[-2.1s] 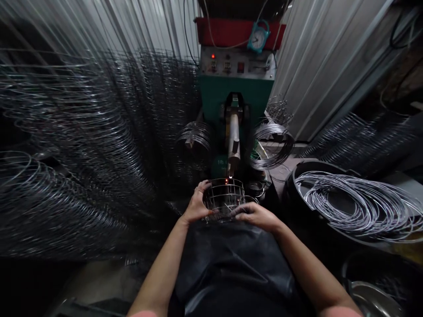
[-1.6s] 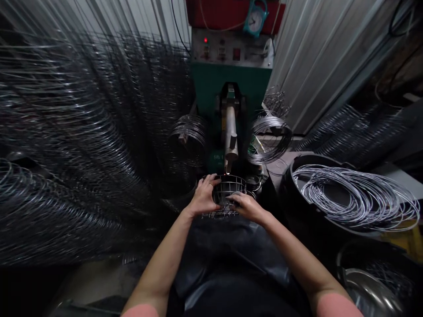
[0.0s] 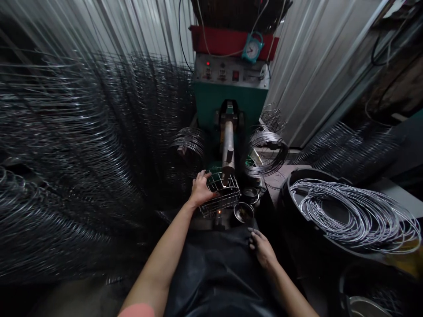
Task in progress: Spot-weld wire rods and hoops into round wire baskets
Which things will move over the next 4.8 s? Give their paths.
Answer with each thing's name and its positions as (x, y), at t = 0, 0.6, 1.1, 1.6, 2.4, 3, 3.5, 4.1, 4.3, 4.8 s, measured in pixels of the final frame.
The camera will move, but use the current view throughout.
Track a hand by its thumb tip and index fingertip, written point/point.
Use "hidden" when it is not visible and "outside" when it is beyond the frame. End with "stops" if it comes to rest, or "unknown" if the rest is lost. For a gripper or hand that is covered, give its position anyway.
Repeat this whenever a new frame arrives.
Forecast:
round wire basket: (219, 191) (218, 187) (214, 202) (220, 215) (221, 215) (219, 203) (220, 197) (217, 188) stops
left hand: (218, 195)/(211, 174) (212, 205)/(199, 177) (207, 214)/(197, 191) (215, 228)/(218, 198) (216, 226)/(219, 198) (214, 212)/(217, 186) (218, 203)/(217, 179) (218, 193)/(215, 171) (218, 193)/(216, 171) (204, 203)/(194, 181)
right hand: (250, 230)/(248, 230) (257, 241)/(254, 239) (246, 242)/(242, 232) (231, 227)/(225, 224) (228, 227)/(223, 222) (226, 210)/(221, 208) (226, 199)/(222, 196) (251, 234)/(247, 234) (253, 245)/(248, 244) (247, 244)/(243, 239)

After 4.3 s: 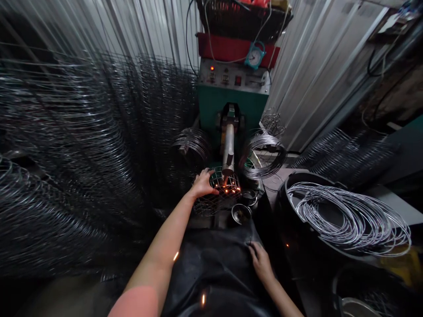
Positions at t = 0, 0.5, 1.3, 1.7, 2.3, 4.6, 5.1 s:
round wire basket: (217, 188) (215, 187) (222, 213) (223, 207) (222, 200) (216, 191) (216, 191)
left hand: (217, 193)/(216, 171) (203, 202)/(194, 180) (213, 223)/(217, 197) (215, 216)/(218, 191) (217, 206)/(217, 182) (201, 237)/(196, 232) (201, 239)/(195, 234)
right hand: (249, 245)/(245, 243) (244, 243)/(240, 239) (225, 226)/(221, 217) (226, 216)/(223, 214) (226, 203)/(223, 202) outside outside

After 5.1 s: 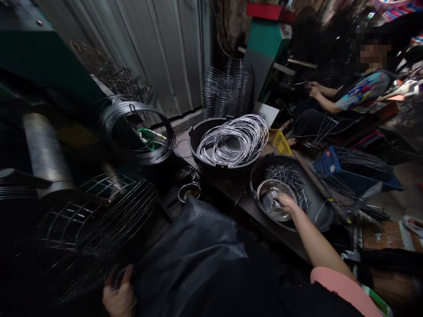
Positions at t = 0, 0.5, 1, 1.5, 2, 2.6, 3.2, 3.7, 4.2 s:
round wire basket: (99, 213) (99, 213) (99, 213) (99, 213) (109, 205) (119, 224) (126, 231) (130, 223) (134, 217)
bunch of short wire rods: (276, 199) (261, 191) (187, 224) (181, 223) (184, 211) (157, 222) (135, 224) (137, 217) (137, 220)
left hand: (133, 265)/(126, 267) (154, 252)/(141, 244) (199, 249)/(176, 203) (194, 245)/(171, 205) (94, 228)/(39, 233) (111, 246)/(59, 242) (130, 244)/(92, 227) (128, 236)/(96, 219) (129, 232)/(98, 214)
right hand: (269, 196)/(270, 197) (256, 189)/(254, 187) (181, 220)/(179, 217) (176, 221)/(176, 217) (178, 206)/(178, 202) (154, 233)/(150, 234) (138, 235)/(135, 240) (132, 225)/(129, 226) (141, 223)/(131, 228)

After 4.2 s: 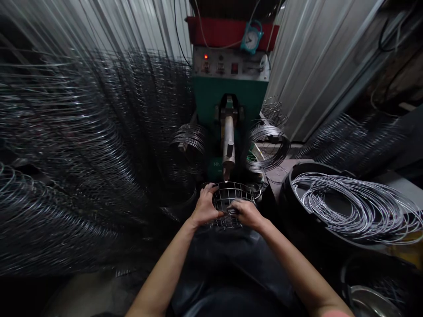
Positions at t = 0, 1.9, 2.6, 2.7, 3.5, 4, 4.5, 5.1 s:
round wire basket: (229, 204) (219, 182) (222, 209) (224, 210) (224, 204) (223, 201) (222, 194) (222, 185)
bunch of short wire rods: (233, 209) (270, 231) (234, 211) (229, 210) (230, 207) (230, 199) (230, 193) (255, 230)
left hand: (223, 212)/(219, 187) (213, 197)/(194, 180) (215, 220)/(214, 193) (217, 220)/(217, 193) (218, 210)/(219, 186) (220, 204)/(220, 181) (223, 194)/(220, 175) (222, 186)/(218, 168)
right hand: (233, 213)/(227, 211) (264, 229)/(263, 226) (228, 218)/(225, 219) (225, 213)/(223, 216) (227, 212)/(221, 209) (228, 204)/(223, 203) (228, 194)/(224, 192) (246, 228)/(246, 229)

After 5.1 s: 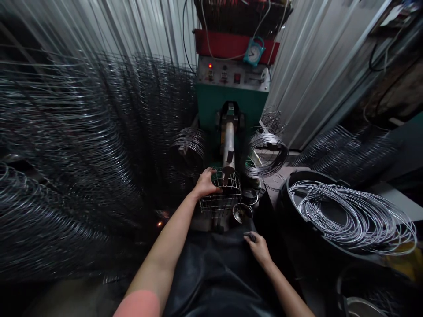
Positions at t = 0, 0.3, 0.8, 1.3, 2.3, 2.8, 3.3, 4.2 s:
round wire basket: (220, 190) (221, 192) (223, 206) (222, 207) (222, 204) (209, 223) (123, 274) (124, 279)
round wire grid form: hidden hidden hidden hidden hidden (227, 205) (216, 207) (188, 222)
bunch of short wire rods: (251, 237) (254, 243) (255, 259) (247, 190) (237, 176) (237, 187) (231, 194) (209, 214)
left hand: (220, 191)/(217, 172) (221, 192)/(217, 174) (221, 209)/(218, 185) (220, 184)/(216, 180) (218, 179)/(217, 180) (205, 211)/(207, 213) (78, 267)/(98, 257) (156, 275)/(156, 271)
right hand: (243, 234)/(242, 236) (244, 241)/(244, 245) (246, 256)/(246, 261) (243, 190)/(240, 190) (228, 176)/(233, 181) (231, 188)/(234, 192) (222, 194)/(226, 194) (199, 218)/(204, 214)

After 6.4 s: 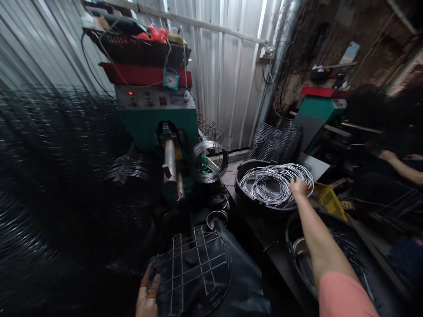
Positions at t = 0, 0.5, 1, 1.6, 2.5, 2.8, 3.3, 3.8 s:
wire hoop: hidden (285, 174) (191, 245) (193, 268) (193, 269) (192, 270) (193, 273) (191, 277)
bunch of short wire rods: hidden hidden (232, 220) (229, 240) (225, 241) (226, 243) (227, 244) (228, 251)
left hand: (155, 270)/(152, 264) (154, 271)/(153, 263) (133, 286)/(145, 269) (151, 275)/(152, 269) (154, 280)/(155, 270) (155, 284)/(156, 273) (154, 285)/(154, 273) outside/(154, 280)
right hand: (292, 179)/(292, 182) (291, 169)/(292, 163) (226, 217)/(227, 215) (223, 241)/(223, 239) (220, 243)/(218, 237) (221, 245)/(219, 238) (223, 247)/(219, 239) (224, 255)/(221, 242)

